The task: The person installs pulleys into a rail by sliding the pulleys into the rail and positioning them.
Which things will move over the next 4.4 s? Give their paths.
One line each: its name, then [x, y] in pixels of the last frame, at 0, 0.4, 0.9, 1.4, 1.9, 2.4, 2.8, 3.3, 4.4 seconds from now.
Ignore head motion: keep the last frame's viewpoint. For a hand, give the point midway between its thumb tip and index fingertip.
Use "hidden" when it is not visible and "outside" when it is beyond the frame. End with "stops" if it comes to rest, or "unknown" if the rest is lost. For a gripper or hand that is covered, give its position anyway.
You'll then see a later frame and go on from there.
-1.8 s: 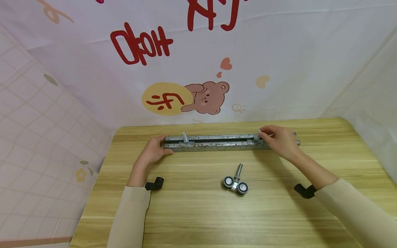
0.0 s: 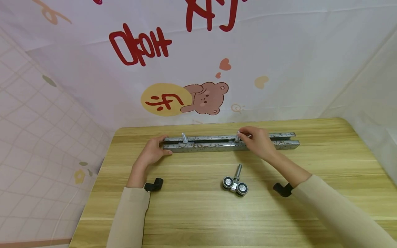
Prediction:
silver pulley with threaded bolt: [236, 184] [236, 184] [236, 184] [236, 184] [236, 184] [236, 184] [236, 184] [235, 184] [233, 192]
right hand: [239, 133] [237, 133] [234, 133] [232, 134] [241, 134] [239, 159] [238, 170] [239, 169] [238, 180]

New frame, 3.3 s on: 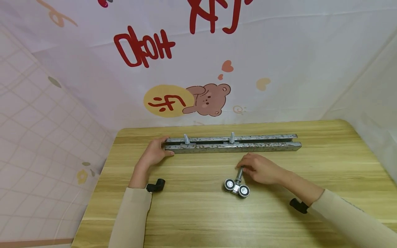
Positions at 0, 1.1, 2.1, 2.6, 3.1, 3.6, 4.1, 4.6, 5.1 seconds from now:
silver pulley with threaded bolt: [237, 185] [235, 193] [250, 185] [269, 180] [285, 174] [300, 164] [311, 154] [313, 144] [309, 141]
right hand: [241, 170] [240, 180] [253, 183] [276, 177] [292, 169] [312, 158] [322, 145] [324, 134] [318, 131]

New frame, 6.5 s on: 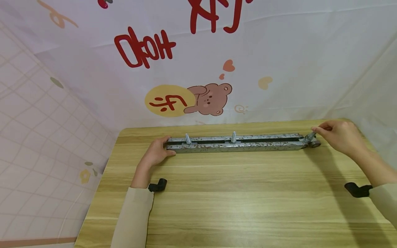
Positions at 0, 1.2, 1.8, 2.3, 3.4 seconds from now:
silver pulley with threaded bolt: [310, 140] [298, 139] [292, 138] [287, 138] [281, 138]
right hand: [318, 129] [304, 132] [297, 133] [292, 132] [286, 133]

